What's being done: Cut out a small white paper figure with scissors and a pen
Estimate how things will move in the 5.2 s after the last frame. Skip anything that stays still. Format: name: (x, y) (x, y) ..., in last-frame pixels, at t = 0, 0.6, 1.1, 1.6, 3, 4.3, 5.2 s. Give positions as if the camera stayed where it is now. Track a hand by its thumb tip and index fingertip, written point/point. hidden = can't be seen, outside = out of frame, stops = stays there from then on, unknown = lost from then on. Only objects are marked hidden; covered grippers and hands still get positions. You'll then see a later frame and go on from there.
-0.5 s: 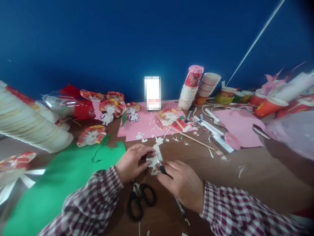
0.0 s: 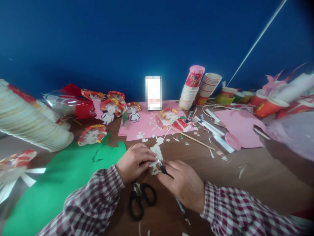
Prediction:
black and clear pen: (173, 191) (170, 185) (174, 184) (184, 147) (180, 154) stops
right hand: (162, 177)/(158, 176) (161, 177)/(158, 176) (165, 173)/(158, 170) (173, 148)/(167, 150) (166, 160)/(167, 161) (166, 161)/(166, 162) (167, 159)/(167, 161)

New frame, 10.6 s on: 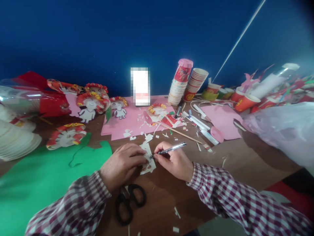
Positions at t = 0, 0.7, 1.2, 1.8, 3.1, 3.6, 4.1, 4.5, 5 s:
black and clear pen: (169, 150) (167, 152) (166, 152) (168, 151) (158, 139) stops
right hand: (156, 155)/(156, 155) (156, 155)/(153, 152) (156, 155)/(153, 152) (156, 155)/(154, 154) (149, 148)/(150, 148) stops

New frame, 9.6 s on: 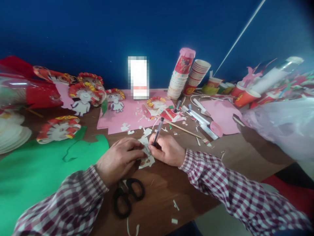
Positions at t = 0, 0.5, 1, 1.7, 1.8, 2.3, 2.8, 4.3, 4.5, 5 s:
black and clear pen: (157, 134) (158, 133) (157, 134) (162, 128) (163, 127) (165, 129) (164, 132) (161, 134) stops
right hand: (150, 148)/(150, 147) (150, 147)/(151, 148) (151, 147)/(151, 148) (153, 142)/(154, 145) (154, 141)/(155, 144) (154, 139)/(154, 140) (153, 138)/(152, 139) (150, 140)/(149, 139) stops

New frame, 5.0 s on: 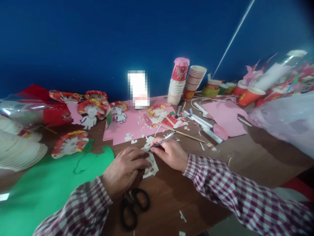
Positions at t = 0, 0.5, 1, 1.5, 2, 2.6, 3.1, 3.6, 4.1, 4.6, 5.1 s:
left hand: (137, 166)/(151, 166) (136, 166)/(151, 166) (140, 165)/(150, 165) (139, 164)/(151, 166) (142, 169)/(151, 167) (145, 168)/(151, 166) (145, 168)/(151, 166) (145, 168)/(152, 166) (146, 168)/(151, 165) (146, 169)/(153, 158) (146, 169)/(152, 158)

